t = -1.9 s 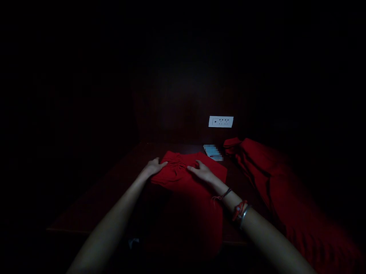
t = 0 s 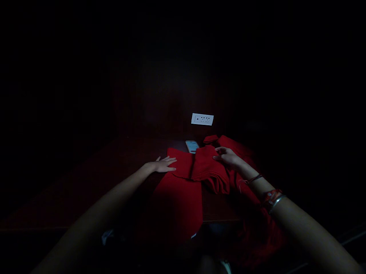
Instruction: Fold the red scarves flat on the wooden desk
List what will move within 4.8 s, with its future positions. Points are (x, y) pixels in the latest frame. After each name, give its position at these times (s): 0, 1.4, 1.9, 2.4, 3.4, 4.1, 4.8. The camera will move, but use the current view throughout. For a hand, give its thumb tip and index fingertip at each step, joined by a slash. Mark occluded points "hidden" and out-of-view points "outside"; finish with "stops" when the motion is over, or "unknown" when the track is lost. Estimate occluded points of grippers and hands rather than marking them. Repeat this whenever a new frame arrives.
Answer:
red fringed scarf: (186, 171) (169, 167) (163, 167) (161, 165) (163, 166) (168, 166) (167, 164)
left hand: (176, 169)/(178, 162) (159, 164)/(155, 152) (146, 166)/(151, 162) (148, 162)/(151, 155) (156, 156)/(159, 150) (163, 154)/(159, 149) (162, 152)/(159, 147)

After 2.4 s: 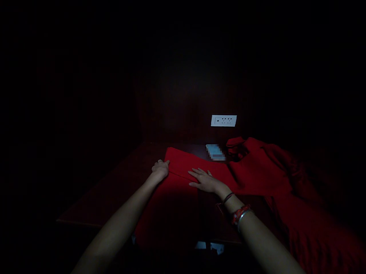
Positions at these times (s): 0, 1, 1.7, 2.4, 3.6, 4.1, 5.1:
left hand: (169, 167)/(172, 160) (176, 162)/(179, 155) (183, 159)/(179, 154) (182, 157)/(179, 153) (177, 168)/(175, 160) (184, 169)/(182, 161) (181, 168)/(179, 161)
right hand: (190, 183)/(189, 171) (194, 178)/(186, 173) (191, 185)/(198, 174) (192, 181)/(196, 171) (203, 170)/(207, 162) (191, 177)/(192, 167) unknown

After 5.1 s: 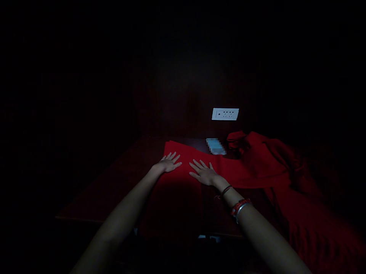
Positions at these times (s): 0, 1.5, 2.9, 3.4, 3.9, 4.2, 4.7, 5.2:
red fringed scarf: (185, 164) (185, 165) (184, 164) (183, 166) (192, 164) (192, 163) (192, 167) (192, 167)
left hand: (181, 162)/(179, 155) (165, 155)/(150, 153) (175, 159)/(171, 152) (171, 173)/(174, 163) (182, 167)/(183, 158) (183, 173)/(187, 163) (184, 182)/(187, 171) (179, 192)/(185, 178)

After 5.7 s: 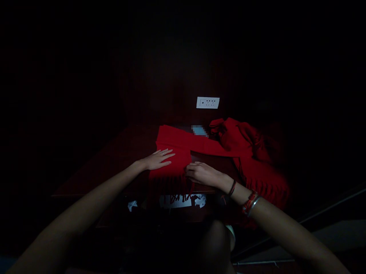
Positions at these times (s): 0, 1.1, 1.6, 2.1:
right hand: (189, 179)/(187, 178) (192, 185)/(189, 186) (198, 182)/(192, 183) (193, 171)/(189, 174)

